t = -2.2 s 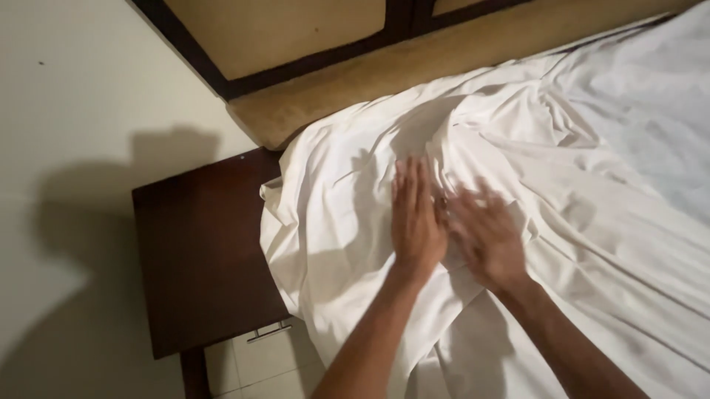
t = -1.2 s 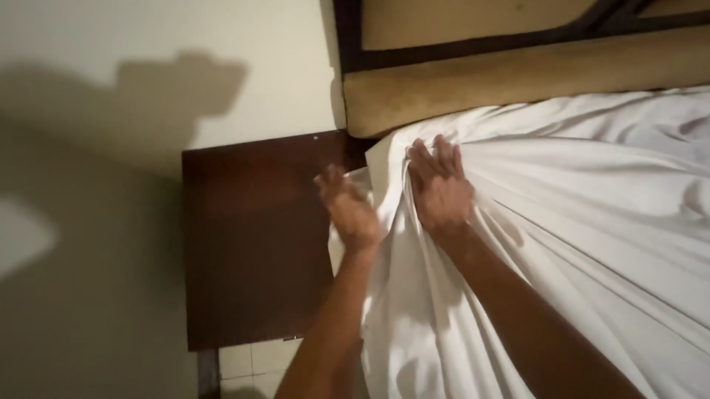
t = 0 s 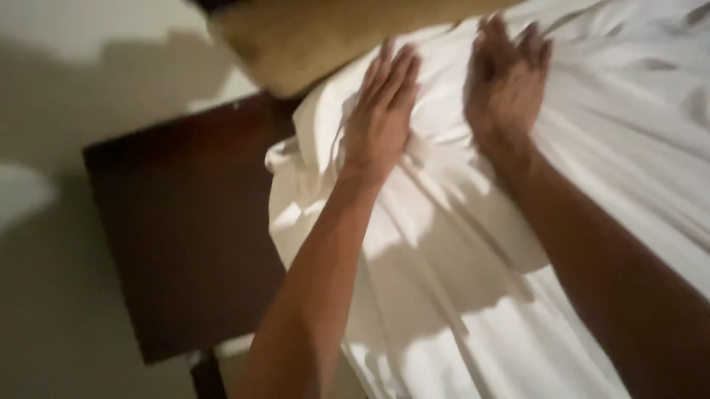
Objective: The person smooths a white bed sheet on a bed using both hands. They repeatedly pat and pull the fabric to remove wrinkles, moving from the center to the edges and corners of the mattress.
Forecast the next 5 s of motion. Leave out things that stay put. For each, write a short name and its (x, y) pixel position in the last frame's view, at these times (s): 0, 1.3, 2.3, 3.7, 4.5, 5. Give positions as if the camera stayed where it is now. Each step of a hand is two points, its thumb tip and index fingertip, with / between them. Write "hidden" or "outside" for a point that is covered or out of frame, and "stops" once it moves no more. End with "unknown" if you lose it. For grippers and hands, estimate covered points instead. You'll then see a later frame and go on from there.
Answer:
white top bed sheet: (488, 222) outside stops

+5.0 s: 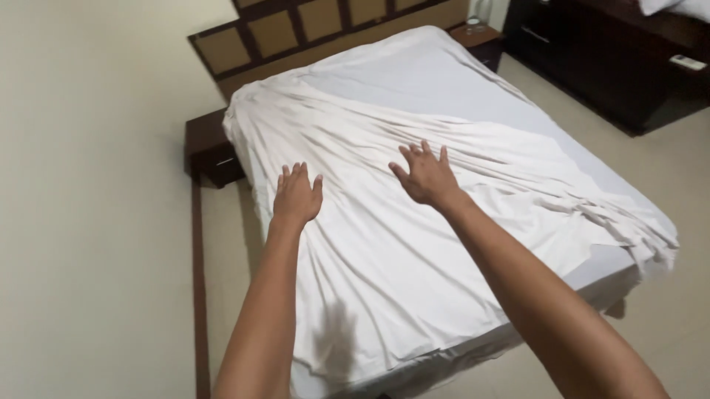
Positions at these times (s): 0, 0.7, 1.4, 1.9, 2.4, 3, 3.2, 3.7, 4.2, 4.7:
left hand: (320, 181)/(302, 167) (533, 132)/(512, 116) (683, 93)/(661, 77) outside/(707, 52) outside outside outside (523, 34)/(505, 34) (442, 110)/(427, 109) (406, 114)/(393, 116)
right hand: (391, 168)/(402, 149) (624, 124)/(637, 107) outside outside outside outside outside (556, 7)/(554, 2) (462, 84)/(458, 78) (419, 116)/(413, 110)

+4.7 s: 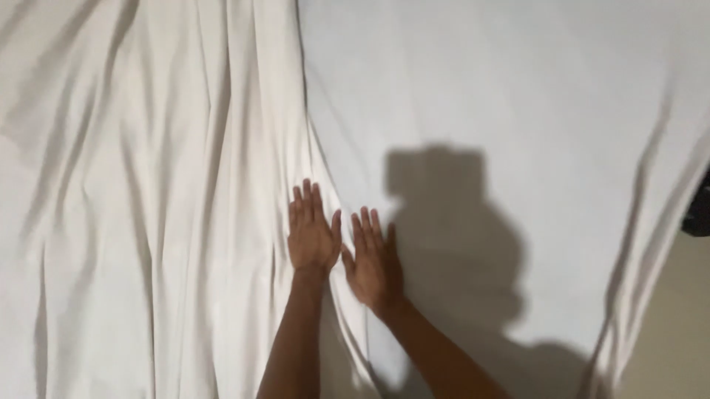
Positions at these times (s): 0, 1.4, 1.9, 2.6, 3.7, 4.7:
white top bed sheet: (166, 211) (63, 246) (112, 232) (103, 212) (265, 185) (285, 161)
left hand: (337, 209)/(313, 183) (203, 211)/(185, 177) (257, 196)/(248, 167) (316, 203)/(301, 178) (483, 177)/(473, 151) (481, 183)/(470, 164)
right hand: (344, 247)/(356, 216) (240, 216)/(258, 184) (275, 201)/(281, 175) (327, 207)/(329, 182) (494, 178)/(501, 155) (492, 183)/(498, 160)

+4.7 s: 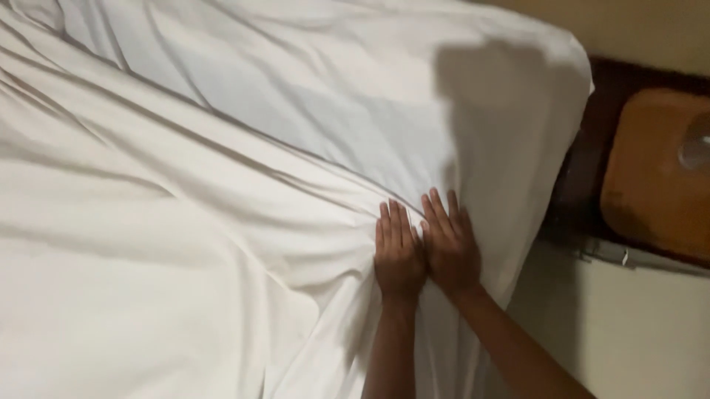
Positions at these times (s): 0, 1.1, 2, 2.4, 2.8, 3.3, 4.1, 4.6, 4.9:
white top bed sheet: (177, 255) (127, 184) (91, 191) (6, 248) (7, 258) outside outside (45, 177) (99, 151)
left hand: (413, 227)/(397, 205) (444, 206)/(417, 177) (329, 126)/(327, 98) (259, 223)/(259, 193) (241, 292)/(246, 269) (256, 196)/(231, 170) (238, 204)/(226, 180) (298, 123)/(290, 98) (365, 93)/(365, 71)
right hand: (424, 225)/(426, 197) (449, 204)/(459, 169) (344, 127)/(347, 101) (283, 239)/(272, 213) (282, 291)/(275, 269) (286, 208)/(303, 175) (263, 225)/(263, 197) (363, 154)/(363, 124) (366, 155)/(370, 129)

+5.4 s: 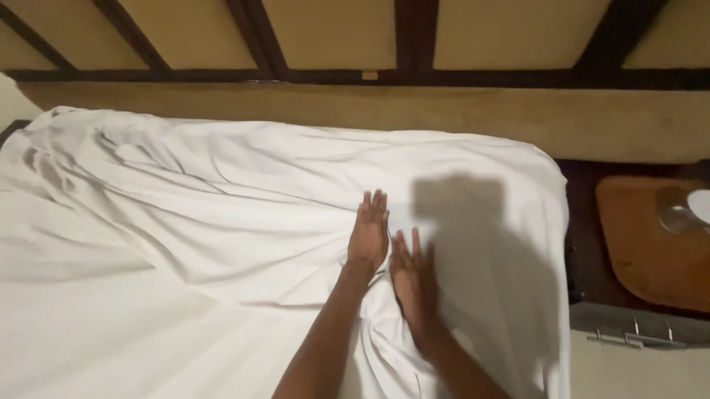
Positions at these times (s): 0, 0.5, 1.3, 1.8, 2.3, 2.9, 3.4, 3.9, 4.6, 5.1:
white top bed sheet: (183, 283) (198, 275) (168, 289) (138, 319) (80, 360) (95, 337) (121, 337) (264, 279) (279, 260) (279, 248)
left hand: (386, 217)/(384, 195) (394, 204)/(393, 183) (353, 239)/(351, 215) (323, 281)/(325, 255) (280, 386)/(288, 357) (319, 329)/(307, 300) (329, 265)/(330, 241) (458, 176)/(455, 164) (463, 187)/(456, 162) (439, 209)/(440, 190)
right hand: (392, 263)/(396, 241) (414, 242)/(418, 219) (371, 248)/(375, 229) (346, 297)/(344, 273) outside/(313, 373) (331, 339)/(347, 304) (370, 283)/(373, 258) (512, 208)/(515, 196) (515, 200)/(529, 180) (465, 219)/(470, 200)

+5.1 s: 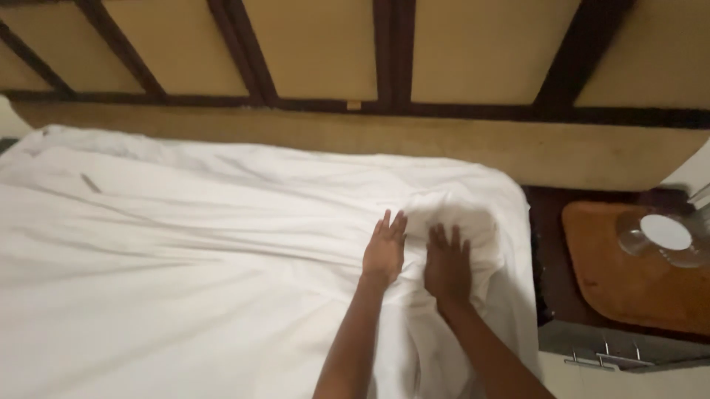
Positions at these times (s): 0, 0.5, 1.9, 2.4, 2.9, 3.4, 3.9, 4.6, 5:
white top bed sheet: (233, 283) (197, 296) (224, 302) (294, 255) (313, 249) (275, 291) (257, 325) (304, 372) (300, 383)
left hand: (403, 236)/(404, 216) (375, 300)/(378, 273) (385, 234)/(389, 219) (425, 159)/(424, 153) (438, 167)/(430, 151) (426, 237)/(417, 211) (399, 302)/(380, 274) (489, 378)/(476, 340) (507, 389)/(491, 352)
right hand: (429, 245)/(434, 225) (414, 310)/(410, 286) (426, 264)/(428, 244) (461, 173)/(461, 162) (463, 175)/(463, 167) (474, 231)/(479, 211) (404, 299)/(411, 266) (554, 376)/(535, 338) (550, 394)/(536, 354)

